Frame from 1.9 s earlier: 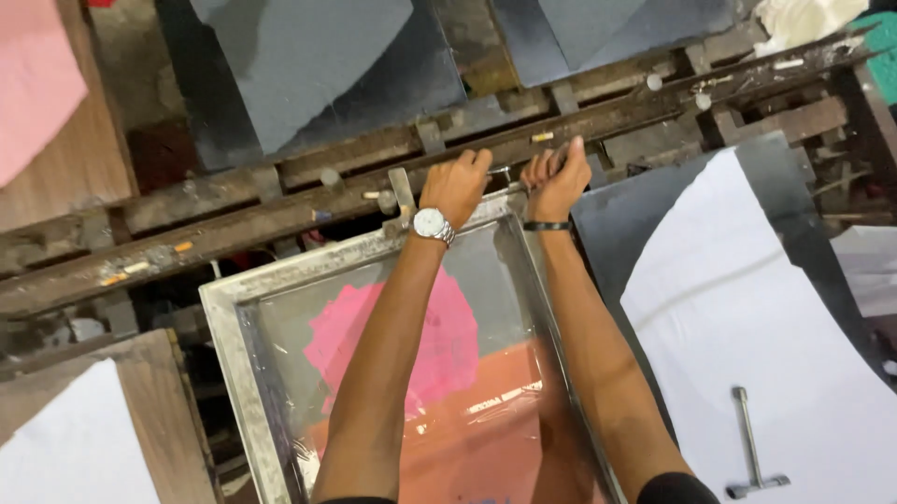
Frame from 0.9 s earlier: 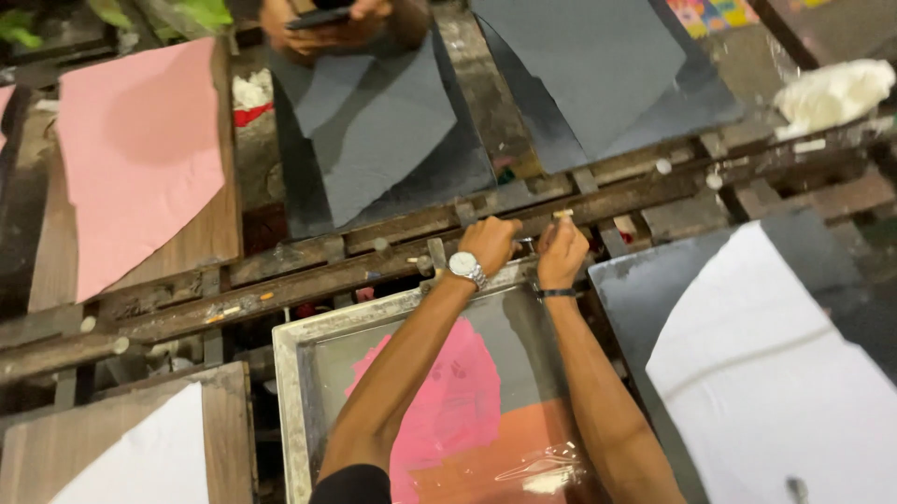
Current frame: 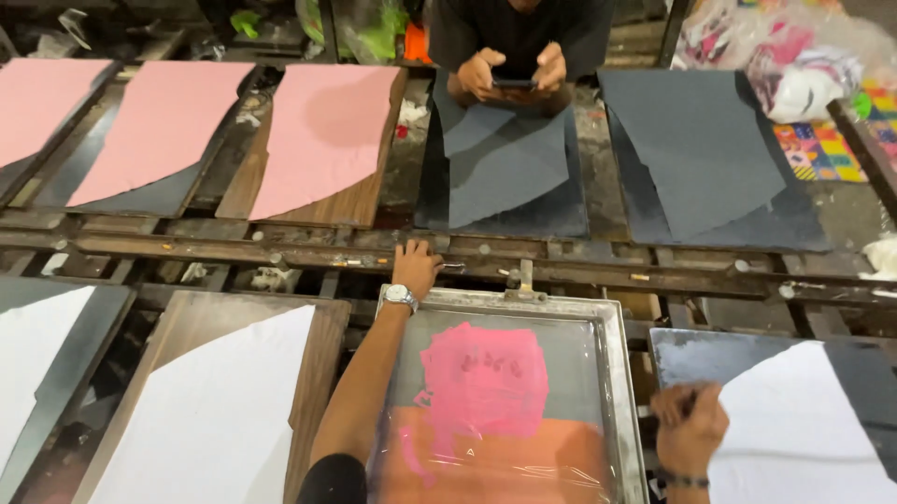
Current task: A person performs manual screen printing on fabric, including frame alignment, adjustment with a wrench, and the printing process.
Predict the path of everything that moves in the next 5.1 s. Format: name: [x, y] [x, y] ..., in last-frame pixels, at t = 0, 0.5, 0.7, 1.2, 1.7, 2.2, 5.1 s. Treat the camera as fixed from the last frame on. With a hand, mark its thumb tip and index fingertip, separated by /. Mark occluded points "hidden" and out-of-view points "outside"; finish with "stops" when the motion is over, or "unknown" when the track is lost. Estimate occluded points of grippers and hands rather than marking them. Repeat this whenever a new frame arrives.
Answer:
metal screen printing frame with orange mesh: [498, 441] [490, 492] outside outside [488, 451] [490, 460] [489, 463]
small silver spanner: [669, 423] outside outside outside outside hidden hidden
left hand: [442, 264]/[440, 262] outside outside outside outside outside outside/[357, 487]
right hand: [716, 380]/[680, 409] outside outside outside outside outside unknown

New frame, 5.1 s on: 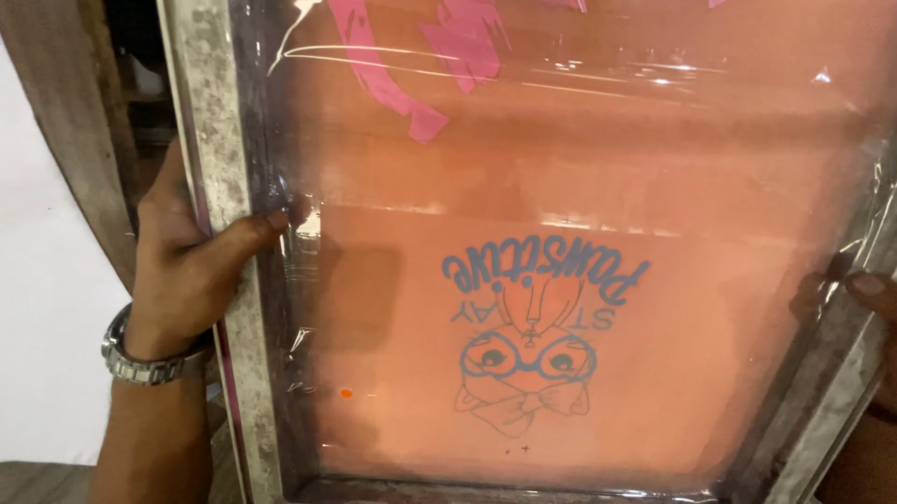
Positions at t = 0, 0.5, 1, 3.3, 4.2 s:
metal screen printing frame with orange mesh: [561, 98] [561, 101] [556, 105] [567, 101] [579, 108]
left hand: [285, 213]/[253, 153] [288, 215]/[255, 142] [284, 218]/[256, 157] [244, 193]/[247, 139] [244, 186]/[252, 150]

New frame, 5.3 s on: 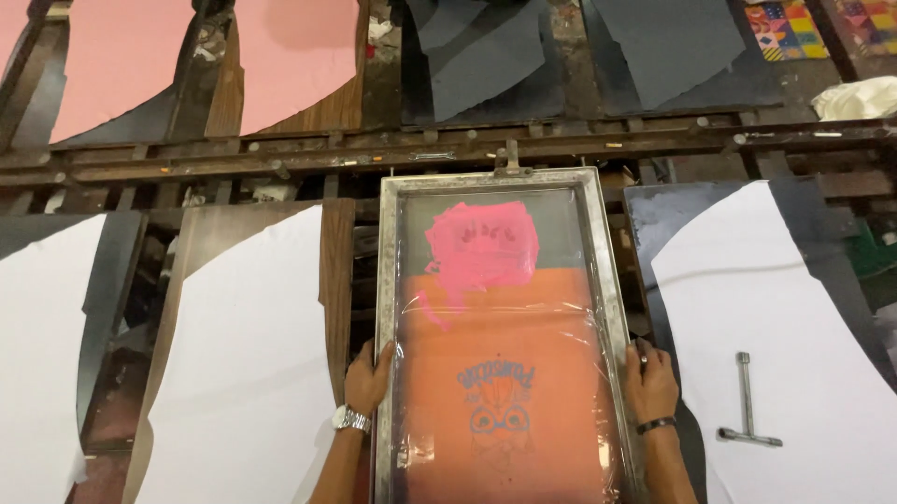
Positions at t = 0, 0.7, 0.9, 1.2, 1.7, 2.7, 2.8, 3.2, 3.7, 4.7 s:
metal screen printing frame with orange mesh: [498, 329] [502, 305] [502, 305] [495, 322] [494, 319] [487, 315] [491, 313] [492, 315] [496, 315] [490, 320]
small silver spanner: [642, 357] [515, 325] [522, 236] [507, 194] [490, 188] [527, 188] [525, 186] [512, 178] [544, 170] [564, 169]
left hand: [389, 347]/[370, 340] [514, 334]/[503, 332] [478, 256]/[457, 227] [388, 255]/[370, 265] [384, 252]/[378, 268] [385, 252]/[374, 266] [383, 253]/[374, 266] [383, 253]/[376, 267] [385, 255]/[384, 277] [383, 253]/[382, 278]
right hand: [633, 352]/[637, 345] [521, 323]/[518, 332] [530, 241]/[523, 253] [509, 194]/[503, 206] [484, 186]/[482, 190] [531, 190]/[523, 200] [527, 191]/[520, 200] [511, 182]/[503, 186] [535, 168]/[541, 183] [571, 154]/[571, 177]

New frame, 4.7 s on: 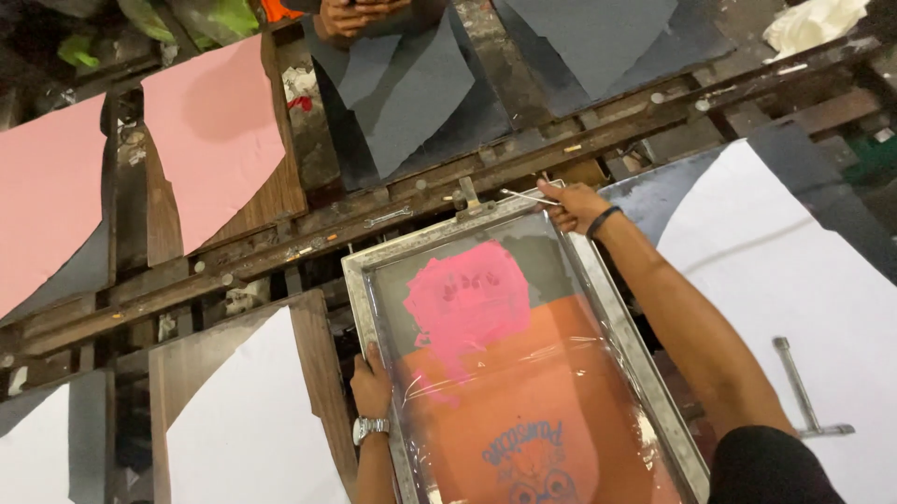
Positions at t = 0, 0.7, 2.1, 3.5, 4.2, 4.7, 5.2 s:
small silver spanner: [533, 197] [508, 217] [518, 198] [514, 215] [520, 199] [510, 218] [529, 210]
left hand: [369, 346]/[377, 368] [389, 342]/[376, 353] [382, 340]/[381, 350] [382, 338]/[381, 346] [383, 337]/[382, 347] stops
right hand: [535, 180]/[543, 204] [514, 215]/[510, 229] [510, 195]/[539, 198] [525, 209]/[528, 213] [522, 198]/[532, 204] [511, 216]/[518, 227] [531, 213]/[522, 220]

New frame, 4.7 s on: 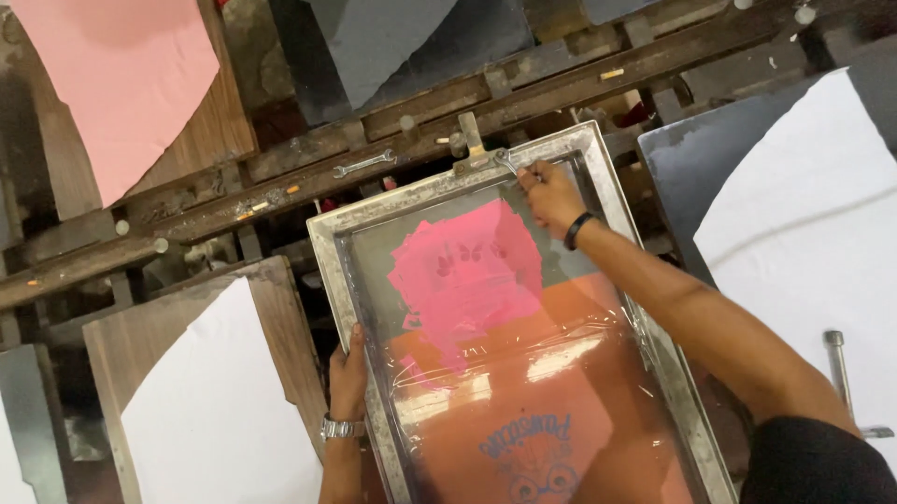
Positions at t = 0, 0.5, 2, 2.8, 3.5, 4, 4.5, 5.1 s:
metal screen printing frame with orange mesh: [505, 343] [504, 345] [502, 341] [502, 343] [512, 361] [521, 400] [512, 374] [513, 353]
small silver spanner: [516, 169] [540, 159] [527, 152] [509, 163] [757, 407] [742, 427] [728, 446] [745, 443]
left hand: [359, 327]/[356, 329] [360, 321]/[354, 332] [359, 326]/[362, 333] [359, 321]/[360, 328] [410, 459]/[390, 455] outside outside outside
right hand: [518, 166]/[525, 182] [543, 163]/[531, 171] [529, 156]/[539, 176] [507, 165]/[504, 182] [717, 409]/[718, 388] [702, 477]/[714, 445] [691, 454]/[712, 428] [713, 439]/[734, 464]

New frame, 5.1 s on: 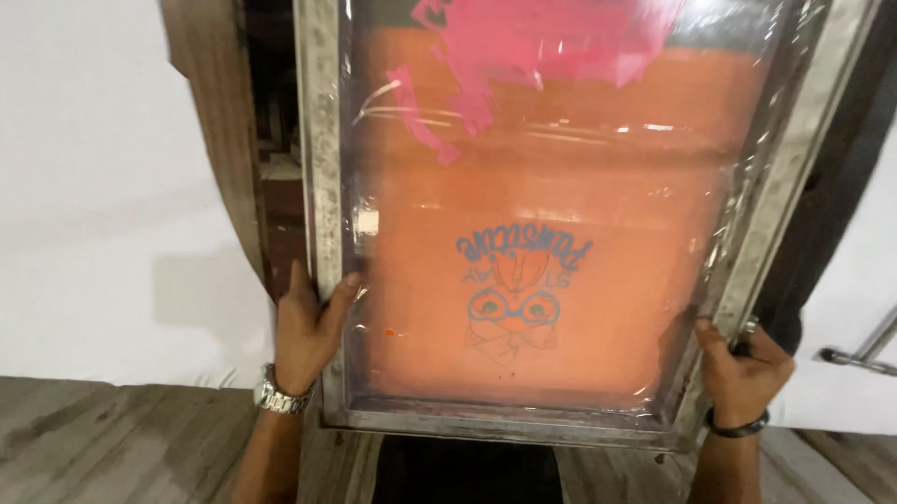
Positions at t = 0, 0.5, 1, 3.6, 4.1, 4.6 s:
metal screen printing frame with orange mesh: [540, 140] [528, 145] [541, 145] [506, 142] [527, 139] [536, 126]
left hand: [354, 278]/[322, 293] [342, 276]/[322, 258] [342, 274]/[322, 248] [354, 268]/[334, 240] stops
right hand: [706, 320]/[716, 349] [722, 335]/[737, 303] [716, 328]/[727, 305] unknown

